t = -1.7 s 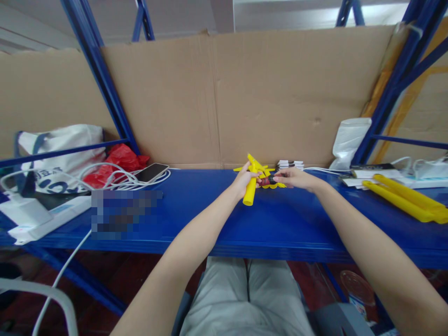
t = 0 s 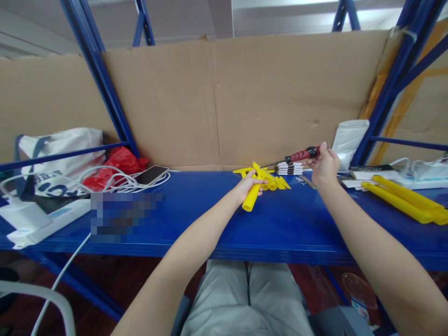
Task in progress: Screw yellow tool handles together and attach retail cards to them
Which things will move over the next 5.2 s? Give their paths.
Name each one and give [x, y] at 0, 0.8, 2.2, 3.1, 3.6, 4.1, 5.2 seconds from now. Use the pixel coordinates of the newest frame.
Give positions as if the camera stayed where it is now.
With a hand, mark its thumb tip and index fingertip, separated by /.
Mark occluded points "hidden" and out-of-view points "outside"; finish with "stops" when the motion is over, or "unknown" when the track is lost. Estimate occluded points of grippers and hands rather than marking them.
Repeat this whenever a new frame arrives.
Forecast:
yellow T-shaped plastic tool: [252, 192] [251, 191] [241, 186] [242, 185] stops
red and black screwdriver: [297, 157] [294, 154] [281, 157] [281, 157] [282, 159] stops
left hand: [263, 182]/[259, 168] [262, 182]/[256, 167] [249, 178]/[243, 162] [249, 175]/[242, 160] [250, 176]/[243, 160] [253, 176]/[247, 161] [253, 175]/[247, 160]
right hand: [324, 139]/[318, 148] [319, 139]/[317, 142] [302, 146]/[302, 154] [300, 147]/[298, 152] [298, 155]/[298, 155] [302, 151]/[304, 148] [301, 146]/[304, 153]

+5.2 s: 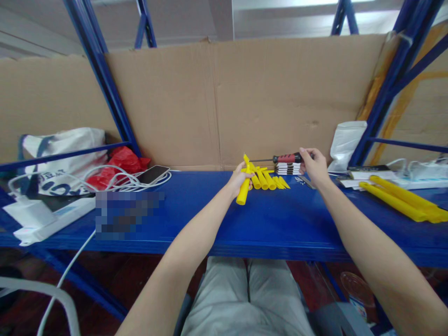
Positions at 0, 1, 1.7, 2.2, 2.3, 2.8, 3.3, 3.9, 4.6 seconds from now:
right hand: [299, 146]/[302, 153] [300, 146]/[300, 157] [301, 146]/[305, 157] [296, 148]/[303, 156] [295, 150]/[302, 154] [290, 156]/[297, 153] [304, 145]/[303, 152] [305, 144]/[305, 152] [303, 148]/[304, 152]

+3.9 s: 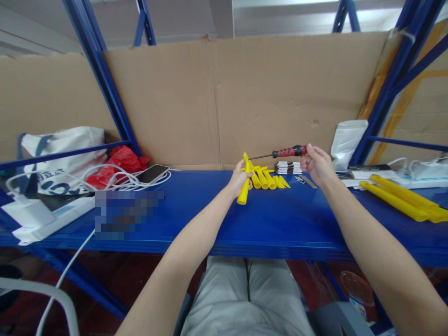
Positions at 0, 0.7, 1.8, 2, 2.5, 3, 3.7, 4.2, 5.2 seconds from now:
left hand: [252, 174]/[246, 159] [253, 175]/[248, 159] [255, 179]/[251, 164] stops
right hand: [306, 143]/[306, 152] [304, 147]/[305, 152] [303, 145]/[308, 151] [303, 145]/[307, 152] [302, 146]/[307, 152] [302, 149]/[307, 149] [313, 139]/[313, 151] [317, 137]/[309, 145] [311, 141]/[311, 149]

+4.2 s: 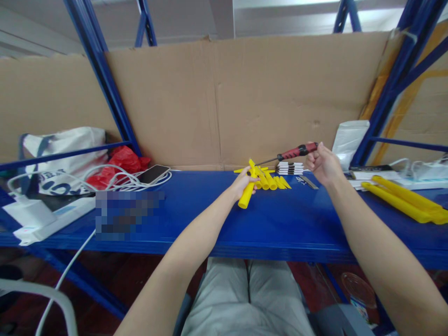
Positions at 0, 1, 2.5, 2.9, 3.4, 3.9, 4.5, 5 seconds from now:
right hand: [318, 137]/[310, 146] [312, 142]/[313, 149] [311, 141]/[308, 149] [307, 144]/[310, 153] [309, 142]/[304, 150] [308, 144]/[311, 152] [308, 143]/[308, 151] [309, 143]/[313, 154]

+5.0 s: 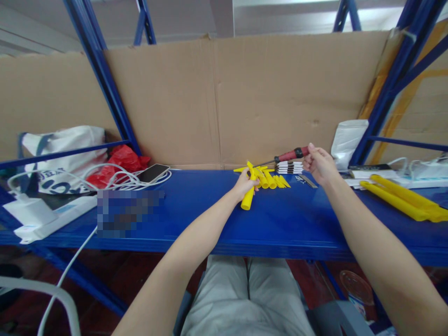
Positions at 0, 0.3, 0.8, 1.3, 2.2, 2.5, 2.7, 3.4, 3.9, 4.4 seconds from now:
red and black screwdriver: [286, 156] [287, 158] [290, 160] [290, 160] [280, 172] [277, 178] [275, 180] [272, 190] stops
left hand: [259, 183]/[253, 167] [259, 183]/[253, 167] [259, 183]/[253, 166] [258, 181]/[253, 164] [247, 177]/[246, 166] [246, 181]/[245, 171] [246, 181]/[245, 173] [245, 182]/[245, 175] [246, 182]/[246, 174] [253, 179]/[253, 172]
right hand: [308, 142]/[312, 153] [309, 140]/[313, 154] [308, 146]/[314, 156] [308, 149]/[309, 156] [292, 162]/[294, 168] [287, 167]/[290, 174] [285, 170]/[289, 178] [280, 182]/[291, 194] [284, 184]/[291, 192] [283, 185]/[290, 192]

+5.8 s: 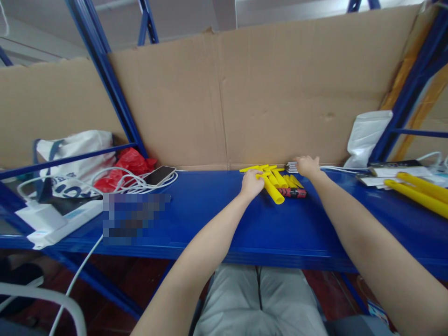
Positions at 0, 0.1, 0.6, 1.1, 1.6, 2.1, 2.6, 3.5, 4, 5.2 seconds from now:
black and white retail card: hidden hidden hidden hidden [290, 166] [290, 155] [270, 168] [268, 156] [278, 148] [282, 150]
left hand: [258, 179]/[264, 173] [259, 179]/[265, 173] [260, 179]/[265, 174] [259, 179]/[265, 175] [260, 180]/[266, 175] [261, 169]/[262, 166] [263, 164]/[267, 170] [254, 167]/[256, 165] [257, 173]/[262, 176] unknown
right hand: [297, 163]/[293, 161] [296, 163]/[292, 161] [294, 163]/[292, 167] [292, 169]/[289, 166] [293, 164]/[290, 165] [289, 149]/[289, 149] [278, 170]/[278, 172] [286, 159]/[285, 152] [289, 156]/[285, 159] [290, 158]/[289, 160]

